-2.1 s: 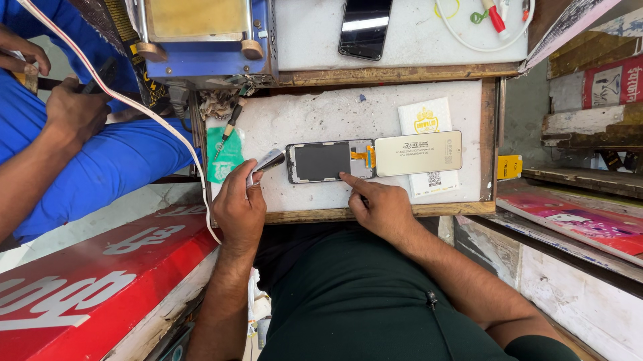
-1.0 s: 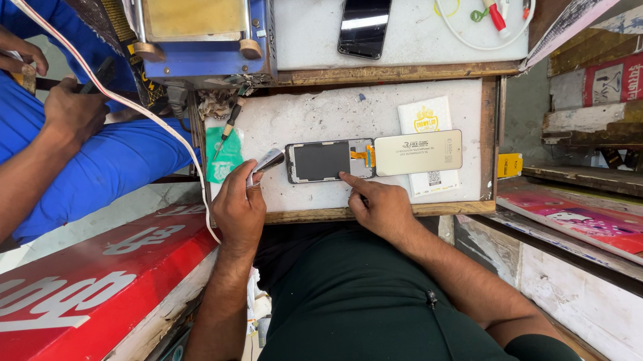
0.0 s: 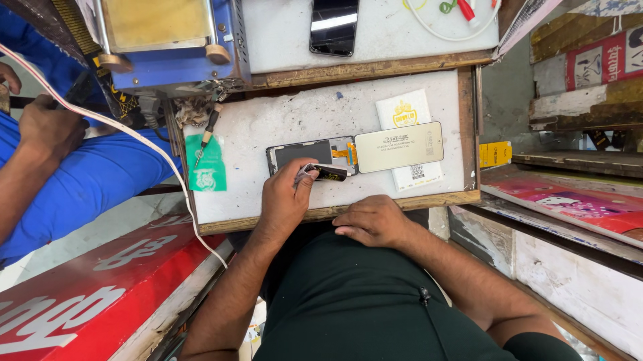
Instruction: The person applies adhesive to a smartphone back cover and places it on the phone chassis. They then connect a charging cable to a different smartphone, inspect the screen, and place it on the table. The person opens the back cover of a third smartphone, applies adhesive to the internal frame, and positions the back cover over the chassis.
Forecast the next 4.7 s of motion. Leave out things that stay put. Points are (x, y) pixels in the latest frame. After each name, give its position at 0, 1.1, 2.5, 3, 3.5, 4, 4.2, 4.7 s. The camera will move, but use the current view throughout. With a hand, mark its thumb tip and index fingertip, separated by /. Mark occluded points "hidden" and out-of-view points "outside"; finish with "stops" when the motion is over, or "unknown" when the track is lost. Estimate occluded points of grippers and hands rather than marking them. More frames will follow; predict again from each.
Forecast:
black and gold glue tube: (323, 171) (318, 175) (289, 180) (275, 183) (265, 186) (252, 187) (252, 185) (254, 178)
left hand: (316, 171)/(313, 161) (309, 174)/(306, 165) (281, 179)/(276, 171) (266, 182)/(263, 174) (254, 186)/(251, 175) (242, 185)/(238, 175) (244, 185)/(238, 173) (238, 179)/(243, 164)
right hand: (337, 233)/(337, 224) (336, 230)/(338, 224) (336, 221)/(336, 216) (328, 209)/(317, 185) (328, 205)/(316, 181) stops

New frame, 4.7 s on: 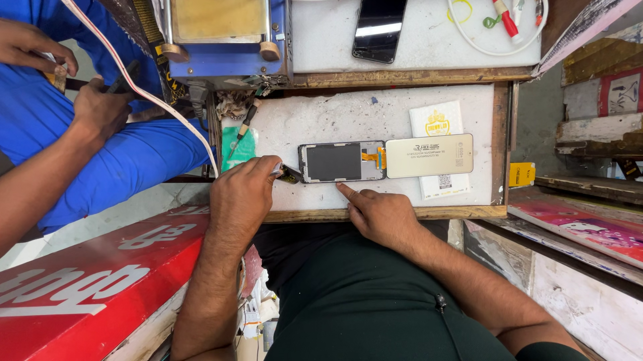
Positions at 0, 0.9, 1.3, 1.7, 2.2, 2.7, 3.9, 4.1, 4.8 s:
black and gold glue tube: (286, 173) (249, 156) (247, 159) (247, 159) (247, 159) (247, 159) (269, 169) (300, 188) (316, 186)
open smartphone chassis: (342, 161) (342, 161) (342, 161) (342, 161) (344, 159) (342, 161) (352, 142) stops
phone panel with black and silver sides: (429, 156) (429, 156) (429, 156) (429, 157) (441, 159) (396, 117) (389, 99) (394, 100) (394, 102)
left hand: (268, 174)/(275, 159) (237, 169)/(223, 154) (293, 188)/(288, 171) (423, 187)/(432, 170) (429, 167)/(429, 161) (371, 158)/(358, 141) (279, 182)/(269, 156) (297, 194)/(298, 167) (299, 183)/(301, 174)
right hand: (351, 208)/(342, 182) (396, 119)/(389, 99) (427, 176)/(419, 121) (435, 183)/(412, 134) (454, 191)/(428, 119) (394, 117)/(381, 108) (397, 85)/(386, 75) (403, 85)/(394, 70) (403, 89)/(391, 83)

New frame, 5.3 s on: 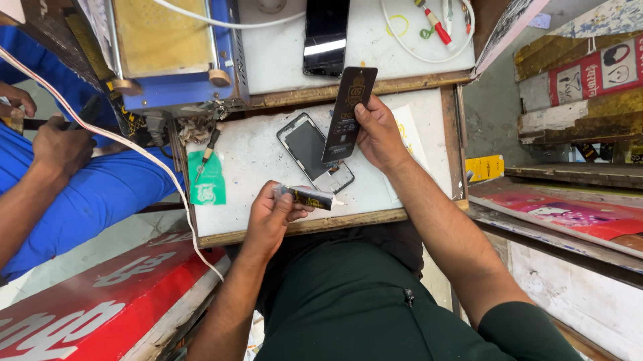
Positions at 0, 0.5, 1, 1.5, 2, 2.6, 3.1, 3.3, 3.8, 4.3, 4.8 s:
black and gold glue tube: (308, 199) (325, 183) (327, 183) (327, 183) (327, 185) (326, 186) (326, 187) (326, 187) (321, 193) (318, 194) (311, 199)
left hand: (286, 193)/(293, 194) (310, 191)/(314, 176) (314, 190)/(318, 176) (314, 189)/(318, 177) (314, 191)/(318, 179) (313, 191)/(317, 179) (312, 192)/(317, 180) (313, 192)/(317, 180) (307, 197)/(313, 184) (305, 201)/(311, 187) (299, 207)/(303, 191)

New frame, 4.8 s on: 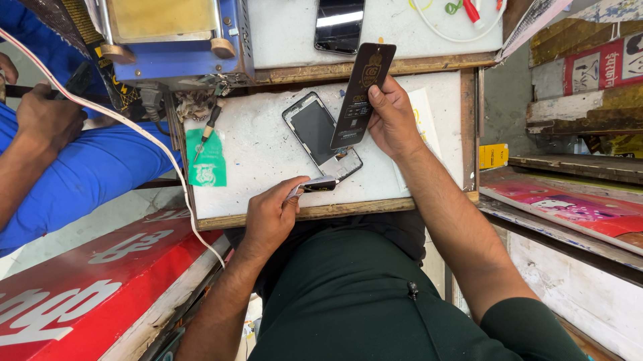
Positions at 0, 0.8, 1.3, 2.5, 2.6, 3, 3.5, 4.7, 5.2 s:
black and gold glue tube: (314, 185) (302, 188) (305, 187) (302, 184) (302, 184) (298, 178) (295, 175) (286, 163) (280, 156)
left hand: (300, 191)/(306, 176) (288, 192)/(294, 179) (290, 193)/(295, 179) (287, 191)/(292, 176) (287, 191)/(292, 176) (282, 187)/(286, 172) (280, 183)/(283, 169) (269, 172)/(271, 157) (266, 168)/(267, 151)

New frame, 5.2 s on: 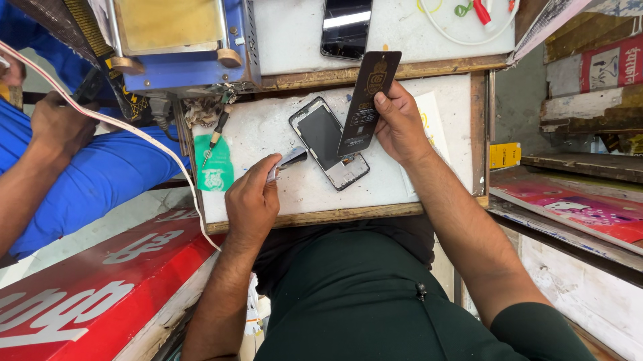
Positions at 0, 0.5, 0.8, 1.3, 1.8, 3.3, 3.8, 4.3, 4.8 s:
black and gold glue tube: (288, 159) (282, 153) (281, 149) (278, 146) (276, 142) (234, 142) (232, 152) stops
open smartphone chassis: (329, 143) (329, 143) (329, 143) (329, 143) (329, 143) (329, 143) (329, 143) (329, 143) (317, 153)
phone panel with black and silver sides: (369, 103) (369, 103) (368, 104) (368, 104) (367, 104) (368, 103) (359, 115) (336, 135) (322, 137)
left hand: (274, 171)/(275, 154) (271, 165)/(270, 149) (267, 163)/(267, 146) (265, 157)/(264, 143) (259, 156)/(260, 138) (229, 148)/(222, 131) (251, 174)/(236, 151) (316, 126)/(313, 112) (296, 135)/(291, 126)
right hand: (377, 94)/(369, 91) (378, 94)/(369, 92) (377, 94)/(369, 91) (377, 94)/(367, 91) (376, 94)/(365, 90) (376, 95)/(367, 91) (365, 106)/(356, 101) (350, 154)/(368, 110) (344, 184)/(338, 149)

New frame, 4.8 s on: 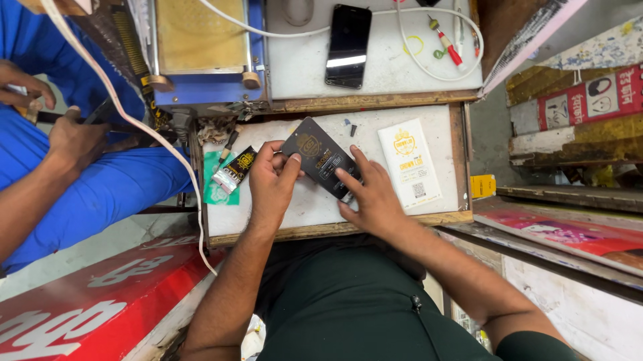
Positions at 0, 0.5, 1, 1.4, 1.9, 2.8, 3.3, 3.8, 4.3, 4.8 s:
open smartphone chassis: (320, 170) (324, 170) (327, 175) (326, 183) (325, 184) (319, 183) (319, 185) (333, 181) stops
phone panel with black and silver sides: (321, 158) (333, 165) (397, 191) (405, 186) (408, 190) (413, 182) (405, 185) stops
left hand: (298, 156)/(294, 148) (317, 176)/(310, 165) (305, 196)/(313, 146) (310, 210)/(307, 166) (338, 193)/(337, 177) (378, 212)/(390, 164) (376, 212)/(396, 169) (348, 190)/(346, 156) (242, 169)/(239, 161) (240, 122)/(230, 119)
right hand: (340, 203)/(336, 168) (333, 196)/(353, 142) (379, 213)/(400, 162) (389, 209)/(406, 159) (390, 212)/(409, 162) (405, 206)/(418, 154) (454, 187)/(460, 162) (394, 209)/(395, 184) (364, 209)/(361, 184) (382, 197)/(380, 183)

